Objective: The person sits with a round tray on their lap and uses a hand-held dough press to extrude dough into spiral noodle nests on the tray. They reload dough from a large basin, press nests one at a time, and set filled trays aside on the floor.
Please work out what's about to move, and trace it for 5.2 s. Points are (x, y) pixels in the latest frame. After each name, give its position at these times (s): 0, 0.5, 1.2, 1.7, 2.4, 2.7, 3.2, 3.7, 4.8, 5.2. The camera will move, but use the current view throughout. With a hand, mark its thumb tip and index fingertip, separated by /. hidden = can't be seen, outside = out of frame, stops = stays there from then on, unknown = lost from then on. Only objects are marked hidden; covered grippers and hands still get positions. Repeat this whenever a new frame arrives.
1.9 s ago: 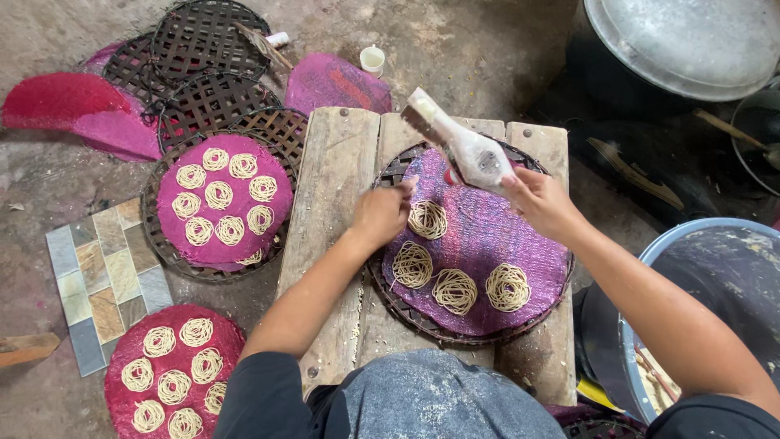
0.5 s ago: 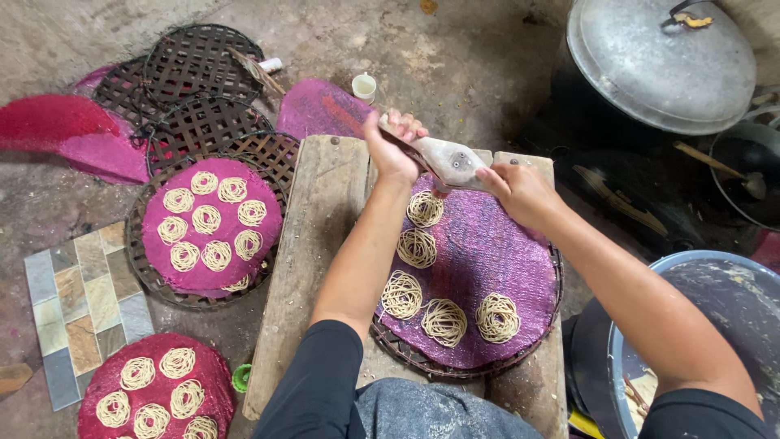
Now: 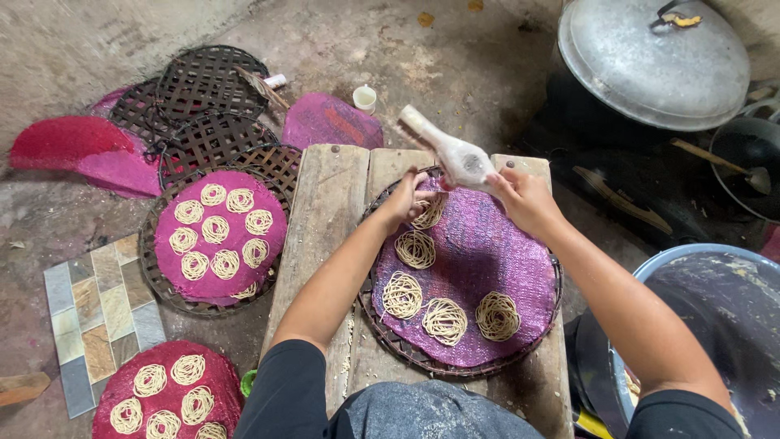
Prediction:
wooden dough press: (461, 162) (556, 209) (613, 293) (473, 382) (411, 340) (465, 326) (395, 280) (537, 311) (641, 335) (662, 299)
woven tray with purple mat: (461, 268) (461, 268) (451, 244) (433, 274) stops
wooden dough stick: (654, 408) (654, 408) (654, 408) (654, 408) (646, 417) (643, 420) (639, 425) hidden (616, 428) (657, 432)
left hand: (419, 156)/(435, 167) (358, 243)/(346, 218) (357, 209)/(364, 180) (499, 380)/(509, 356) (367, 341)/(390, 322) (416, 345)/(446, 337) (390, 327)/(402, 322) (539, 350)/(534, 343) (623, 359)/(619, 363) (651, 320)/(650, 323)
right hand: (490, 176)/(494, 187) (588, 264)/(548, 256) (612, 339)/(559, 318) (519, 430)/(542, 363) outside/(575, 417) (566, 310)/(573, 294) outside (715, 420)/(715, 426) outside/(603, 424) (672, 427)/(682, 405)

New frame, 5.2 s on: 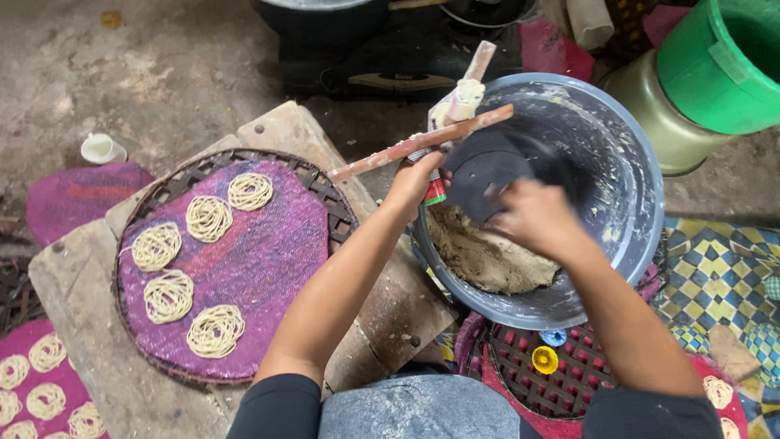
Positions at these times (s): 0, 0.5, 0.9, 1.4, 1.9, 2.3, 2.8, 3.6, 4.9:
wooden dough press: (439, 128) (427, 110) (422, 111) (401, 116) (379, 148) (408, 165) (361, 181) (199, 257) (179, 231)
large blue basin of dough: (540, 201) (532, 165) (523, 167) (511, 186) (487, 177) stops
wooden dough stick: (477, 241) (489, 215) (489, 215) (489, 215) (459, 226) (465, 207) (443, 190) (24, 360) (207, 270)
left hand: (441, 152)/(447, 154) (437, 120)/(442, 127) (431, 126)/(436, 136) (400, 142)/(407, 147) (391, 176)/(391, 173) (418, 197)/(419, 188) (372, 194)/(363, 151) (214, 261)/(187, 240) (175, 247)/(130, 220)
right hand: (502, 222)/(501, 199) (543, 235)/(530, 225) (510, 221)/(499, 215) (501, 264)/(496, 262) (473, 242)/(489, 227) (507, 226)/(480, 209) (516, 198)/(490, 181) (248, 274)/(217, 257) (287, 245)/(285, 230)

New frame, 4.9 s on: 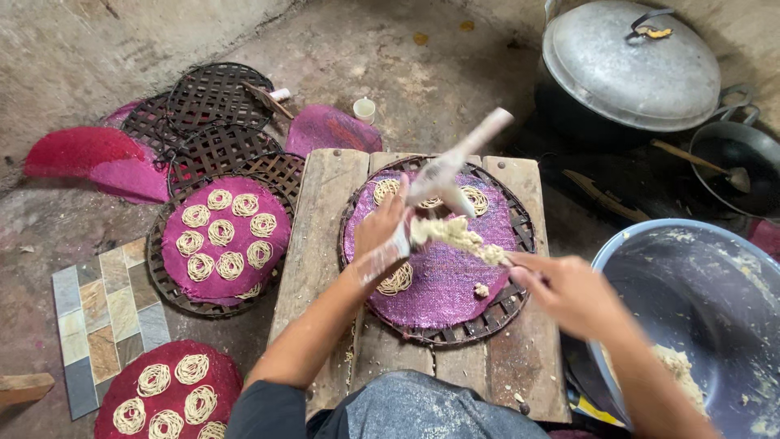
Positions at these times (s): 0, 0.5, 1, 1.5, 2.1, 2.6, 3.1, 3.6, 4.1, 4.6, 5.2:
wooden dough press: (424, 207) (414, 236) (420, 227) (420, 203) (387, 211) (384, 230) (508, 312) (433, 331) (457, 251) (441, 207) (451, 205)
wooden dough stick: (494, 255) (474, 262) (473, 252) (465, 262) (468, 290) (671, 348) (716, 406) stops
left hand: (414, 216)/(403, 181) (417, 265)/(418, 232) (415, 255)/(418, 216) (416, 220)/(409, 197) (401, 236)/(390, 217) (398, 257)/(392, 238) (473, 352)/(496, 318) (445, 350)/(451, 327) (364, 188)/(413, 152) (363, 147)/(374, 148) (372, 151)/(380, 149)
right hand: (509, 272)/(504, 260) (511, 281)/(503, 258) (503, 273)/(506, 265) (478, 287)/(466, 262) (509, 332)/(490, 292) (689, 411)/(686, 369) (608, 300)/(553, 237) (453, 349)/(456, 304) (519, 266)/(483, 304) (482, 226)/(481, 256) (490, 220)/(499, 263)

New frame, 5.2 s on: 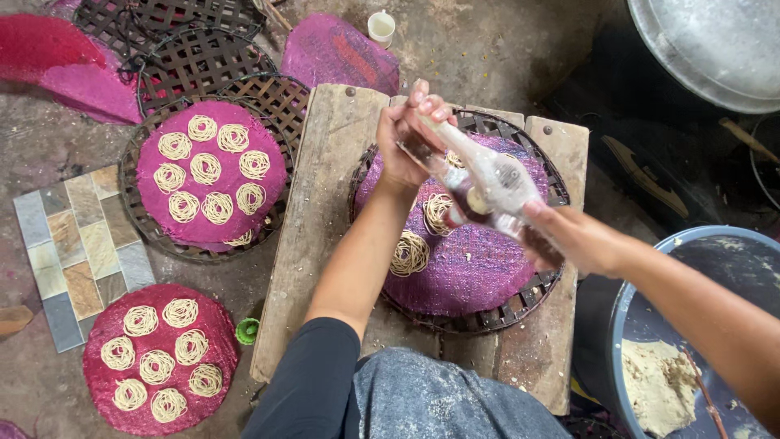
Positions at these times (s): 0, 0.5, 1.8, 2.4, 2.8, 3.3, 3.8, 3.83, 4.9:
wooden dough press: (490, 183) (505, 167) (502, 263) (507, 244) (508, 244) (518, 261) (521, 225) (524, 223) (534, 198)
left hand: (402, 102)/(413, 100) (434, 116)/(464, 142) (400, 177)/(429, 197) (411, 170)/(439, 181) (442, 227)/(449, 223) (434, 168)/(483, 176) (434, 146)/(456, 167) (435, 143)/(457, 164) (476, 177)/(485, 187)
right hand: (532, 205)/(527, 250) (549, 194)/(535, 210) (541, 286)/(534, 310) (543, 271)/(534, 287) (544, 275)/(535, 285) (562, 277)/(542, 311) (550, 247)/(547, 275) (552, 243)/(550, 268) (565, 228)/(556, 226)

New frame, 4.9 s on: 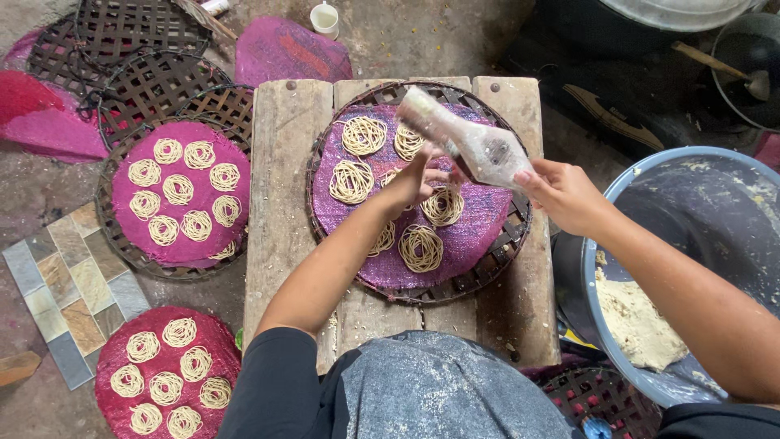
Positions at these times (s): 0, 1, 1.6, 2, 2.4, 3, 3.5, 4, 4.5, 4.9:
wooden dough press: (485, 150) (517, 148) (526, 134) (536, 131) (578, 164) (597, 271) (587, 260) (438, 300) (528, 388) (638, 316)
woven tray with purple mat: (418, 193) (418, 193) (418, 193) (418, 193) (418, 193) (418, 193) (420, 176) (421, 199) stops
left hand: (426, 141)/(443, 151) (423, 85)/(443, 108) (437, 72)/(463, 81) (471, 118)/(489, 134) (417, 169)/(423, 143) (341, 252)/(310, 222) (316, 129)/(329, 100) (457, 300)/(465, 271) (494, 378)/(540, 353) (567, 280)/(576, 286)
right hand: (516, 172)/(514, 175) (547, 166)/(547, 174) (561, 152)/(564, 169) (566, 154)/(567, 174) (616, 219)/(577, 226) (592, 305)/(546, 279) (584, 301)/(539, 272) (483, 341)/(501, 284) (593, 428)/(601, 403) (759, 417)/(775, 403)

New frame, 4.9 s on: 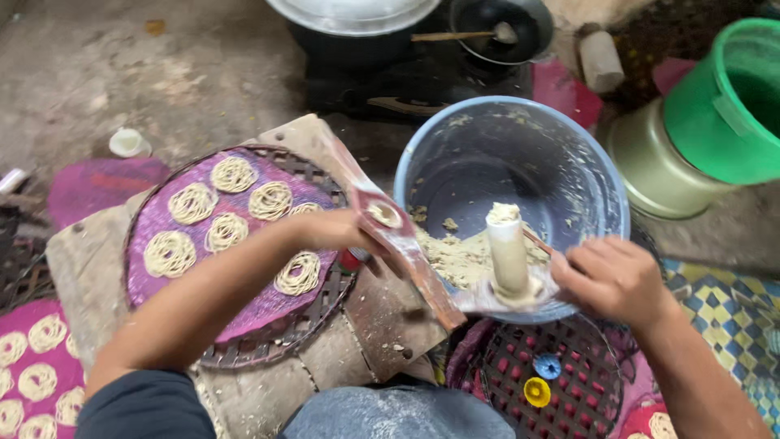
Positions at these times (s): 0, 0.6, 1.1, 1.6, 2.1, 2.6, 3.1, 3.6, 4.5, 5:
wooden dough press: (445, 250) (437, 191) (441, 202) (425, 176) (449, 210) (418, 153) (414, 154) (419, 204) (372, 149) (390, 243)
wooden dough stick: (540, 241) (537, 236) (521, 240) (502, 243) (492, 231) (452, 212) (471, 214) (475, 230) (408, 202) (460, 270)
left hand: (382, 252)/(402, 252) (443, 221)/(435, 195) (455, 218)/(445, 183) (432, 197)/(420, 171) (454, 240)/(459, 199) (421, 184)/(409, 133) (417, 191)/(391, 121) (425, 238)/(422, 197) (377, 186)/(344, 125) (369, 291)/(390, 272)
right hand: (555, 277)/(554, 259) (555, 247)/(559, 244) (481, 253)/(489, 273) (525, 260)/(522, 248) (493, 240)/(488, 231) (470, 243)/(464, 210) (490, 238)/(482, 223) (460, 237)/(459, 228) (441, 228)/(434, 210) (442, 202)/(407, 137)

